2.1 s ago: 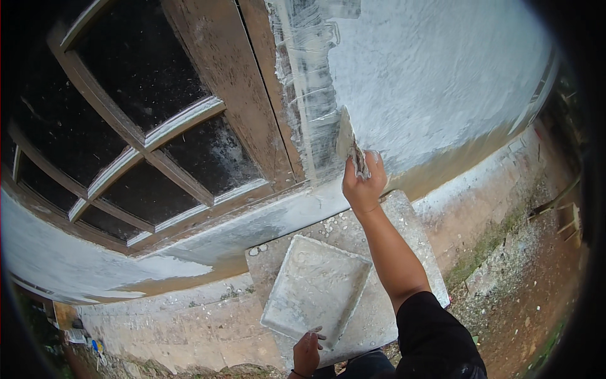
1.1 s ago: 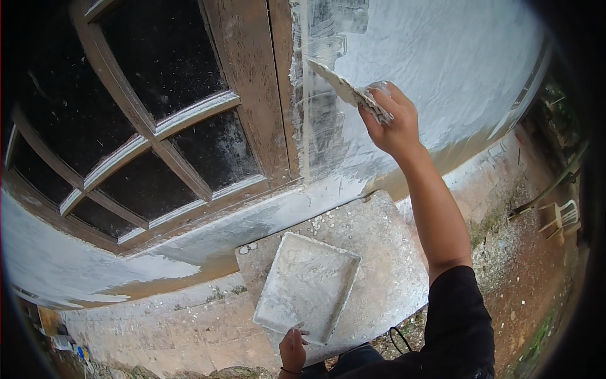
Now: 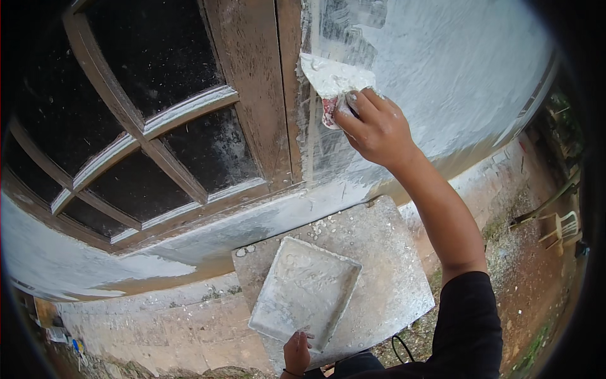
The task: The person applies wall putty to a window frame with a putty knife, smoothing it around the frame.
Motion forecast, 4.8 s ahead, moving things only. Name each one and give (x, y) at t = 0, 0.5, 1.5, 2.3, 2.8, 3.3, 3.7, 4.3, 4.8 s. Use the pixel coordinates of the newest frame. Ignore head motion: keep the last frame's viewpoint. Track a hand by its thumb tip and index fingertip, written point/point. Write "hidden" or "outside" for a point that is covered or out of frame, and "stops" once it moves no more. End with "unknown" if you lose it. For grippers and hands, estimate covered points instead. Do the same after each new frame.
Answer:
red-handled putty knife: (336, 85) (327, 126) (331, 200) (360, 36) (338, 104) (332, 153) (329, 193) (357, 145) (358, 117)
left hand: (301, 333)/(310, 338) (302, 339)/(310, 341) (314, 340)/(322, 343) (315, 329)/(321, 327) (312, 329)/(320, 332) (315, 333)/(322, 338) (320, 333)/(327, 339) (317, 332)/(322, 330) (312, 330)/(319, 327)
right hand: (348, 122)/(339, 114) (337, 159)/(330, 152) (343, 217)/(338, 213) (377, 57)/(375, 49) (347, 138)/(344, 133) (340, 181)/(336, 175) (340, 212)/(337, 206) (375, 156)/(375, 150) (377, 128)/(376, 126)

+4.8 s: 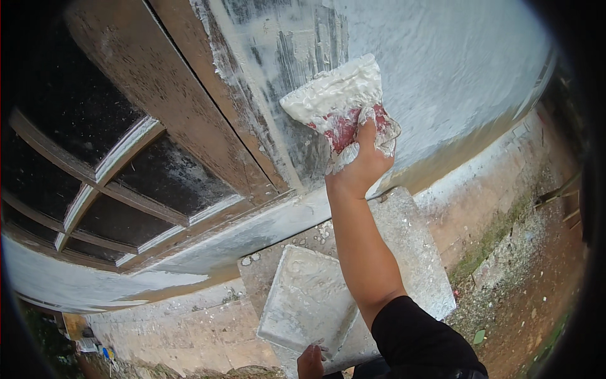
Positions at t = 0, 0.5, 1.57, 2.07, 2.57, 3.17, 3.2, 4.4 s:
red-handled putty knife: (341, 107) (330, 56) hidden outside hidden hidden hidden (317, 290)
left hand: (315, 345)/(324, 340) (307, 334)/(317, 325) (266, 364)/(284, 355) (277, 367)/(290, 355) (264, 355)/(282, 347) (261, 359)/(279, 348) (264, 356)/(282, 347) (279, 345)/(274, 346)
right hand: (368, 119)/(368, 115) (364, 69)/(365, 68) unknown

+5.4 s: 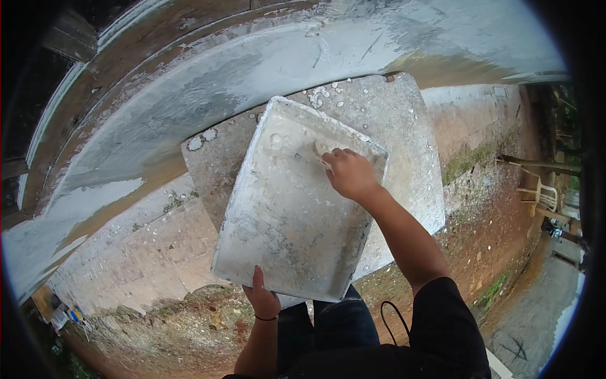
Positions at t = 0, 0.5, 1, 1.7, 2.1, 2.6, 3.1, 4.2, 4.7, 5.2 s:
red-handled putty knife: (323, 154) (339, 162) (326, 183) (370, 84) (362, 52) (360, 51) (361, 49) (365, 57) (362, 51) (365, 59)
rectangular putty tray: (300, 199) (296, 211) (291, 225) (289, 225) (290, 224) stops
right hand: (332, 169)/(328, 162) (342, 170)/(338, 160) (328, 192)/(322, 180) (389, 86)/(385, 78) (384, 50)/(384, 43) (380, 55)/(380, 52) (382, 49)/(380, 45) (382, 49)/(383, 43) (384, 45)/(383, 39) (386, 54)/(384, 47)

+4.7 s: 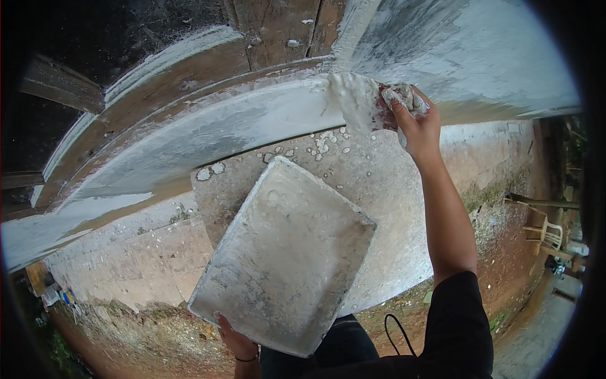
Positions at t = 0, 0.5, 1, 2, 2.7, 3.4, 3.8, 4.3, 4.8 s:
red-handled putty knife: (368, 104) (371, 112) (366, 106) (366, 103) (358, 116) (384, 115) (381, 102) (362, 104) (355, 104)
right hand: (390, 100)/(391, 91) (392, 109)/(392, 99) (385, 102)/(388, 89) (386, 97)/(388, 86) (375, 115)/(375, 98) (401, 129)/(406, 121) (399, 111)/(404, 104) (384, 110)/(387, 103) (372, 111)/(379, 105)

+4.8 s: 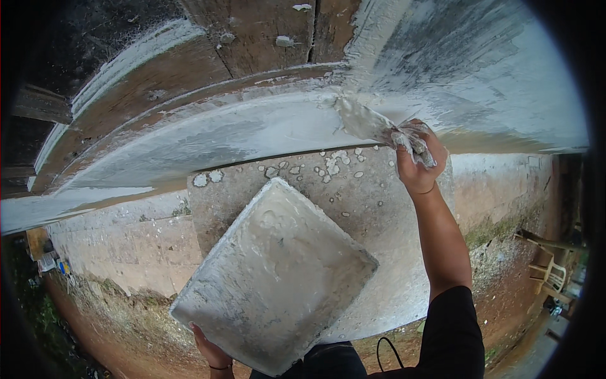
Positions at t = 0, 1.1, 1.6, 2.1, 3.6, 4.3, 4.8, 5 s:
red-handled putty knife: (375, 126) (324, 263) (280, 282) (262, 285) (279, 274) (267, 268) (271, 275) (271, 277)
rectangular putty tray: (274, 278) (261, 282) (204, 304) (198, 297) stops
left hand: (190, 324)/(198, 312) (200, 320)/(205, 307) (172, 315)/(179, 303) (166, 304)/(176, 294) stops
right hand: (393, 137)/(403, 132) (331, 276)/(335, 264) (281, 297)/(287, 290) (269, 298)/(274, 289) (283, 285)/(290, 275) (262, 273)/(271, 262) (283, 265)/(280, 261) (285, 271)/(278, 265)

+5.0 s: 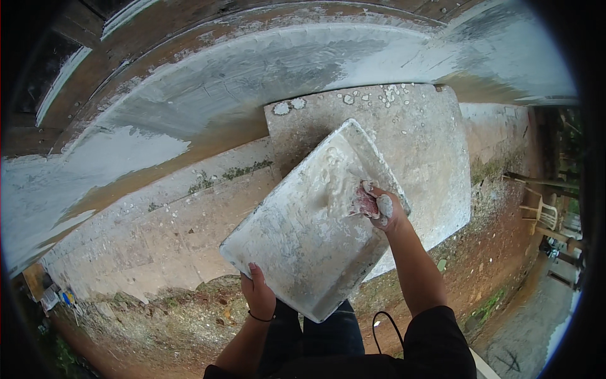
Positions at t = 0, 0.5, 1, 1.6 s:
red-handled putty knife: (355, 199) (353, 209) (354, 227) (364, 221)
left hand: (252, 264)/(250, 251) (249, 249)/(256, 245) (253, 244)/(253, 239) (260, 286)/(262, 276)
right hand: (369, 187)/(359, 185) (370, 201)/(361, 195) (372, 219)/(366, 212) (378, 211)/(372, 205)

